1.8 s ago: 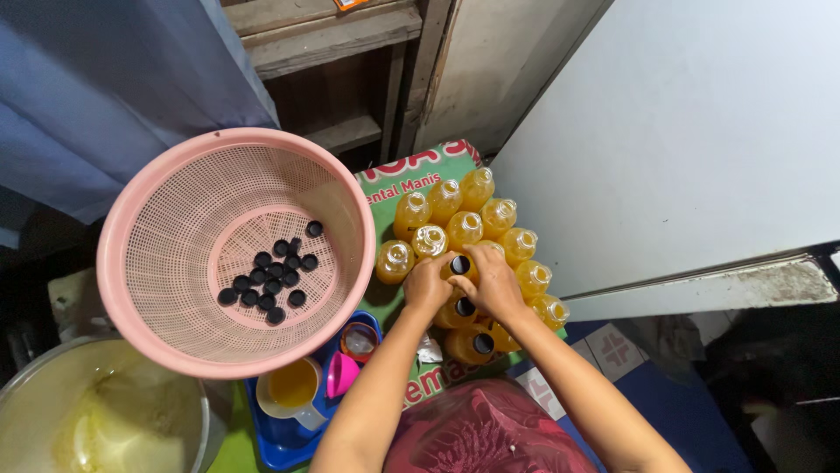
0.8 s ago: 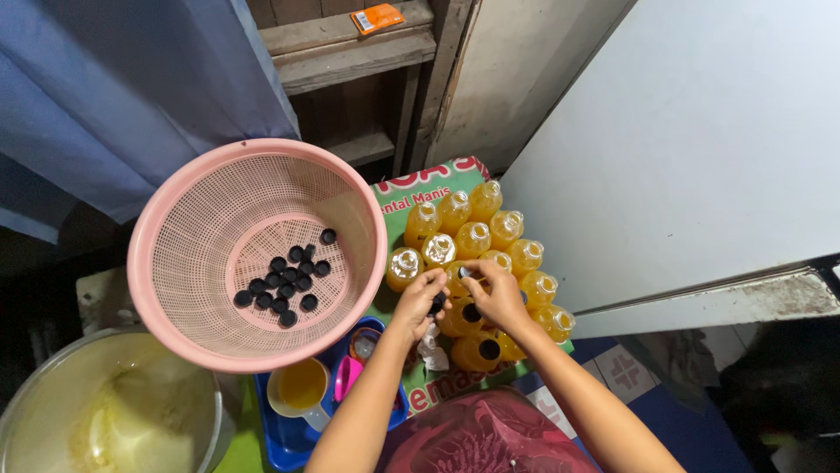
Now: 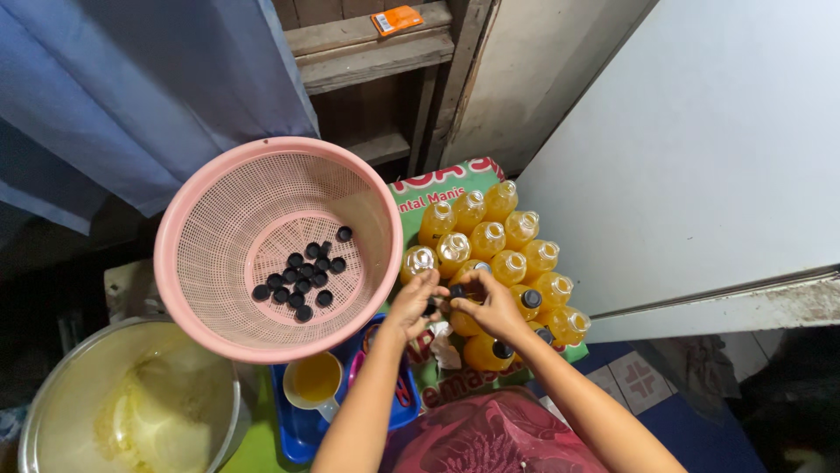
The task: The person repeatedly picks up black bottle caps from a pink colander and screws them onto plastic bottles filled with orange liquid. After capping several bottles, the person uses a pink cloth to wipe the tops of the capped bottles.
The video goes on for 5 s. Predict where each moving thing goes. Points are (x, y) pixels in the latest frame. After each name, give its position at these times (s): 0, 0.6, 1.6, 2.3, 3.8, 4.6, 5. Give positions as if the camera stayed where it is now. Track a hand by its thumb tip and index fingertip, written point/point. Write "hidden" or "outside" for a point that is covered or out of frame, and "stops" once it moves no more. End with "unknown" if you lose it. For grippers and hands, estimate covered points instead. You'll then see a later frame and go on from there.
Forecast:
black bottle cap: (457, 292) (458, 262) (418, 258) (418, 253) (424, 259) stops
black bottle cap: hidden hidden hidden hidden (469, 295) (479, 244) (464, 240)
left hand: (433, 272)/(438, 273) (420, 282)/(398, 259) (432, 277)/(417, 250) (420, 279)/(418, 251) (457, 277)/(443, 265) (453, 259)/(451, 246) (446, 257)/(450, 244)
right hand: (452, 302)/(461, 282) (457, 275)/(460, 249) (428, 270)/(417, 254) (428, 276)/(419, 240) (462, 301)/(457, 289) (475, 257)/(477, 233) (467, 251)/(460, 232)

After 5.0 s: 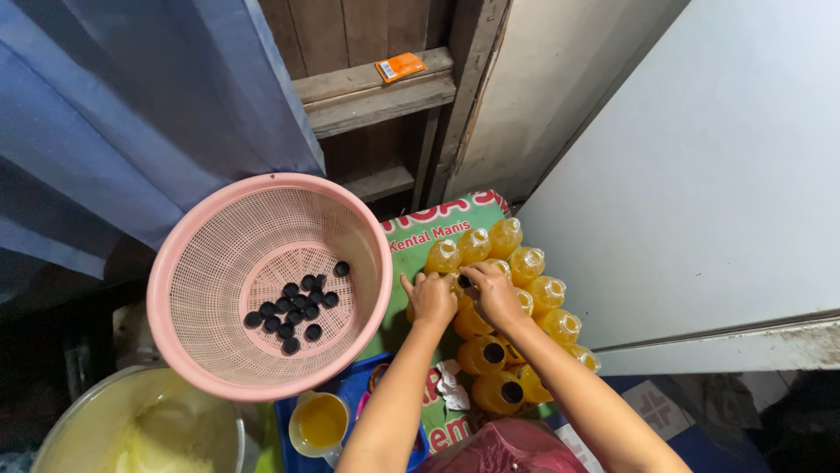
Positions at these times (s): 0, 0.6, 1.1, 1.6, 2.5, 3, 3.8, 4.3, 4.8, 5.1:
left hand: (449, 293)/(453, 279) (446, 294)/(453, 278) (449, 290)/(453, 282) (446, 294)/(450, 283) (461, 297)/(456, 270) (423, 329)/(419, 319) (338, 406)/(330, 395) (303, 357)/(284, 327) (310, 329)/(292, 294) (314, 333)/(288, 288)
right hand: (469, 288)/(462, 269) (465, 283)/(457, 270) (449, 287)/(471, 279) (461, 291)/(455, 272) (465, 297)/(471, 273) (449, 331)/(446, 311) (364, 401)/(359, 380) (335, 333)/(333, 310) (332, 324)/(327, 287) (328, 327)/(325, 276)

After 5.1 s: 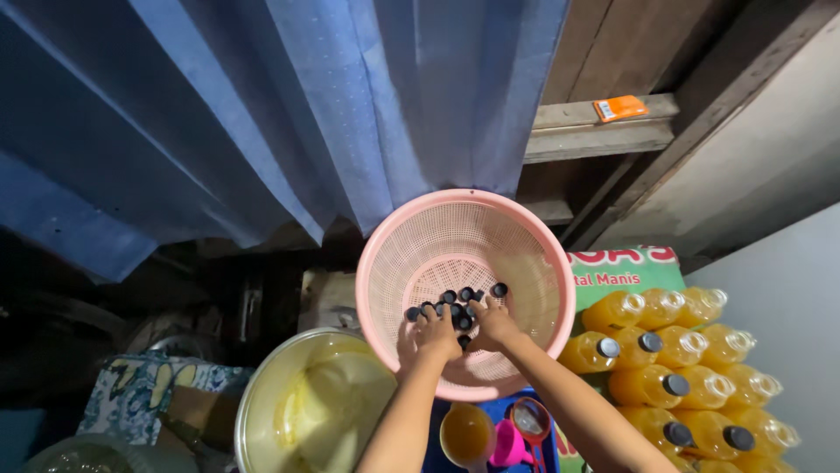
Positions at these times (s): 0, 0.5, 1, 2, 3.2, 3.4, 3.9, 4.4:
handful of black bottle caps: (449, 307) (452, 304) (445, 304) (445, 308) (589, 436) (638, 465) outside hidden
black bottle cap: hidden hidden hidden hidden (633, 433) (701, 452) (774, 460) (742, 432)
left hand: (459, 354)/(442, 303) (450, 346)/(438, 293) (451, 347)/(439, 298) (427, 281)/(451, 295) (561, 379)/(582, 389) (610, 398)/(624, 414) (654, 418)/(666, 428) (664, 415)/(665, 404)
right hand: (469, 352)/(473, 300) (467, 346)/(469, 286) (458, 347)/(453, 299) (454, 325)/(449, 299) (616, 439)/(625, 419) (692, 452)/(682, 430) (779, 469)/(768, 443) (738, 445)/(748, 419)

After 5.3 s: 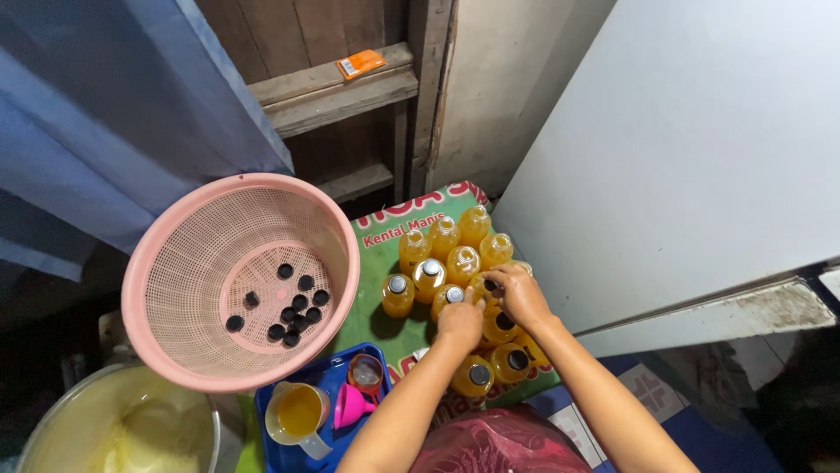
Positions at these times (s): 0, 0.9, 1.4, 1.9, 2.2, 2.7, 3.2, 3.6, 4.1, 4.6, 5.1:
right hand: (502, 294)/(486, 274) (491, 286)/(482, 275) (483, 290)/(491, 279) (481, 285)/(494, 276) (486, 294)/(477, 280) (492, 293)/(480, 275) (492, 294)/(483, 273) (472, 284)/(495, 276) (487, 292)/(479, 267) (484, 292)/(484, 270) (484, 283)/(486, 261)

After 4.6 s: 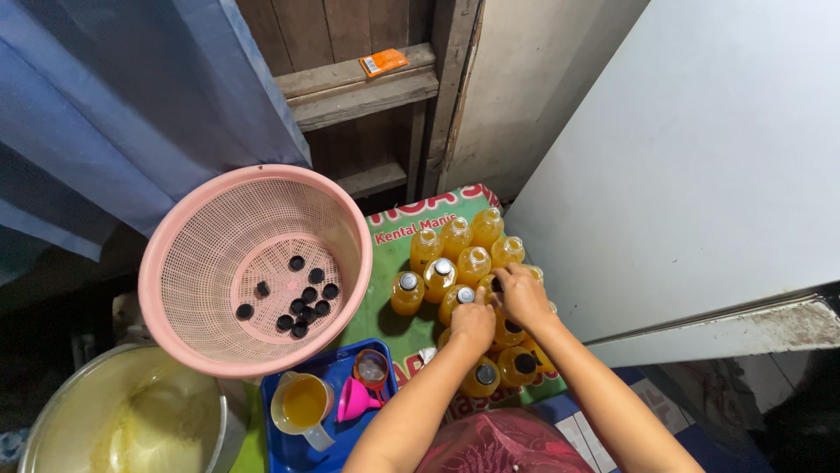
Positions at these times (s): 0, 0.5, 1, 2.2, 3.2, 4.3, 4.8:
handful of black bottle caps: hidden hidden (464, 323) (481, 338) hidden hidden hidden
black bottle cap: hidden hidden (473, 317) (556, 286) (567, 352) (556, 351) (563, 353)
left hand: (488, 314)/(483, 310) (486, 316)/(495, 296) (485, 296)/(494, 290) (493, 316)/(491, 313) (558, 416)/(566, 370) (546, 407)/(557, 375) (544, 409)/(552, 379)
right hand: (496, 296)/(496, 273) (497, 286)/(500, 265) (480, 316)/(468, 293) (560, 286)/(558, 276) (579, 364)/(568, 342) (569, 365)/(562, 341) (568, 372)/(564, 338)

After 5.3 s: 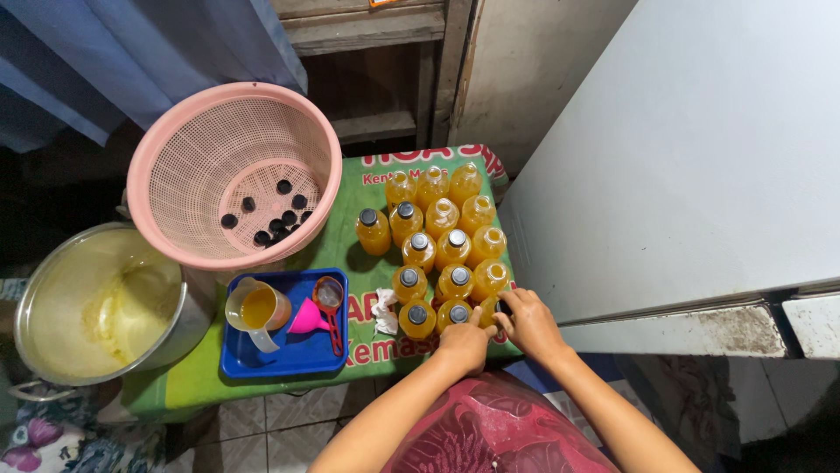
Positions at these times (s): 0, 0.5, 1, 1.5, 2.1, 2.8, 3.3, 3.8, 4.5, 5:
black bottle cap: hidden hidden hidden (484, 309) (518, 270) (500, 268) stops
left hand: (475, 361)/(495, 330) (476, 355)/(496, 329) (502, 342)/(502, 318) (487, 280)/(494, 277) (485, 294)/(483, 275) (489, 301)/(496, 288) (487, 301)/(485, 298) stops
right hand: (498, 317)/(502, 296) (501, 318)/(500, 300) (504, 304)/(509, 290) (494, 312)/(490, 300) (512, 279)/(514, 263) (500, 280)/(495, 255) (504, 282)/(490, 263) (495, 281)/(498, 268) (505, 292)/(490, 262) (493, 280)/(495, 261)

